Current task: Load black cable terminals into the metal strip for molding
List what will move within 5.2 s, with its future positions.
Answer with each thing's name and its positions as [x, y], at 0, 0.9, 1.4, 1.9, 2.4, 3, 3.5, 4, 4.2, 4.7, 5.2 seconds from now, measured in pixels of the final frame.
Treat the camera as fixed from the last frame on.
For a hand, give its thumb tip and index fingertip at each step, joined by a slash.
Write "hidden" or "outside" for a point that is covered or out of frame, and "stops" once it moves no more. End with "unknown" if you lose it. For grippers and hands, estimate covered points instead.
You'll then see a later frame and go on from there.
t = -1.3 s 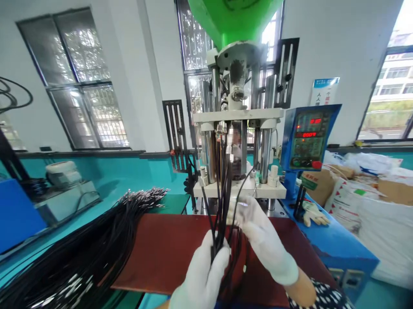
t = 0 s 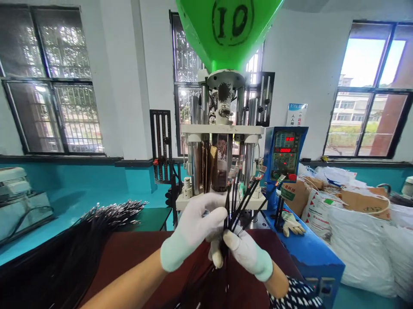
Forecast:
bundle of black cables with metal terminals: [226, 240] [224, 238] [236, 256] [242, 257] [230, 244] [242, 251] [245, 254] [247, 265] [246, 268] [243, 292] outside
left hand: [226, 202]/[222, 209] [232, 230]/[235, 227] [267, 241]/[263, 257] [263, 228]/[257, 254] [249, 216]/[248, 223] [254, 266]/[249, 268] [237, 248]/[243, 266] [253, 250]/[248, 262] [245, 232]/[243, 245] outside [222, 286]/[225, 288]
right hand: [224, 231]/[202, 235] [217, 236]/[200, 247] unknown

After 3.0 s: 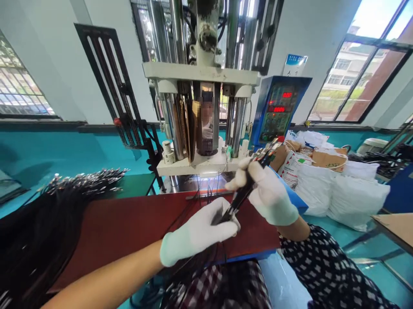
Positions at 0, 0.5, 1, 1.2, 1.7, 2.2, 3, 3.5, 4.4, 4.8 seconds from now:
bundle of black cables with metal terminals: [229, 215] [232, 220] [234, 226] [232, 226] [229, 247] [229, 276] [229, 246] [225, 254] [223, 271] [219, 262]
long dark metal strip: [208, 196] [208, 196] [208, 196] [208, 196] [208, 196] [208, 196] [184, 200] [183, 197] [188, 198] [164, 200]
left hand: [241, 226]/[235, 226] [224, 209]/[230, 223] [240, 209]/[234, 219] [232, 194]/[230, 206] [229, 291]/[241, 255] [210, 237]/[213, 237] [168, 210]/[168, 208] [193, 207]/[193, 204] [185, 202]/[183, 198] [164, 204]/[164, 211]
right hand: [251, 160]/[236, 167] [251, 172]/[245, 186] [253, 174]/[245, 182] [249, 180]/[243, 179] [258, 182]/[252, 183] [226, 206]/[223, 211] [213, 206]/[217, 209] [210, 212]/[209, 210] [204, 223]/[205, 224] [203, 216]/[202, 227]

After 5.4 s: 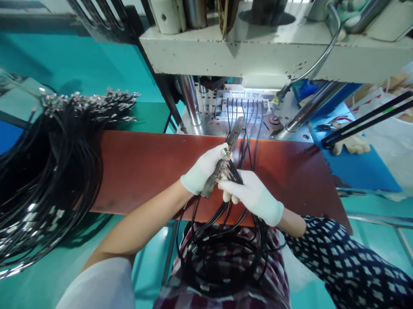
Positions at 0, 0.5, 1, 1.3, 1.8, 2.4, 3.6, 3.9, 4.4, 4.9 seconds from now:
bundle of black cables with metal terminals: [248, 253] [246, 253] [246, 255] [246, 257] [249, 251] [252, 255] [249, 260] [246, 259] [254, 260] [245, 254]
long dark metal strip: [224, 156] [221, 155] [221, 161] [220, 155] [212, 151] [214, 155] [220, 160] stops
left hand: [227, 145]/[227, 159] [225, 150]/[220, 162] [223, 148]/[222, 166] [225, 152]/[218, 162] [219, 142]/[220, 154] [220, 145]/[219, 158] [224, 151]/[223, 164] [222, 152]/[221, 161] [229, 155]/[225, 167] [227, 150]/[224, 165]
right hand: [219, 183]/[222, 190] [219, 186]/[222, 192] [217, 189]/[222, 194] [217, 187]/[219, 193] [222, 191]/[224, 186] [231, 186]/[224, 179] [222, 179]/[230, 192] [220, 179]/[226, 189] [237, 171]/[236, 181] [289, 184]/[296, 164]

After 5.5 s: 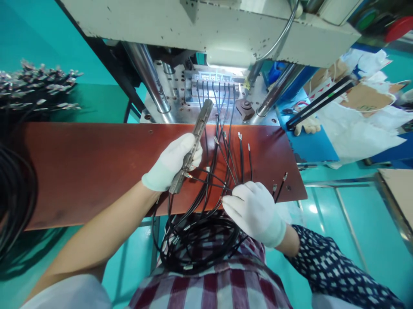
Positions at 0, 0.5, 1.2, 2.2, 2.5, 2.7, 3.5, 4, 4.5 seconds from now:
long dark metal strip: [192, 147] [194, 146] [195, 149] [197, 151] [202, 146] [206, 146] [199, 153] [197, 151] [197, 148]
left hand: [195, 134]/[196, 153] [197, 136]/[194, 155] [199, 140]/[197, 158] [202, 143]/[198, 157] [205, 149]/[196, 159] [207, 150]/[198, 159] [206, 143]/[201, 159] [199, 140]/[203, 157] [203, 140]/[197, 155]
right hand: [227, 200]/[230, 203] [244, 193]/[237, 193] [240, 170]/[235, 172] [197, 168]/[203, 175] [200, 170]/[206, 174] [199, 170]/[201, 174] [239, 148]/[239, 149] [203, 157]/[213, 166] [202, 157]/[209, 165]

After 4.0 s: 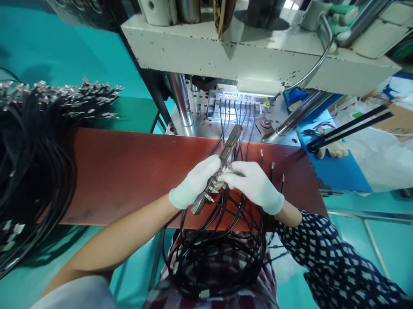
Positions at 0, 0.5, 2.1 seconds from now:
right hand: [223, 175]/[231, 186] [221, 175]/[227, 183] [262, 152]/[250, 157]

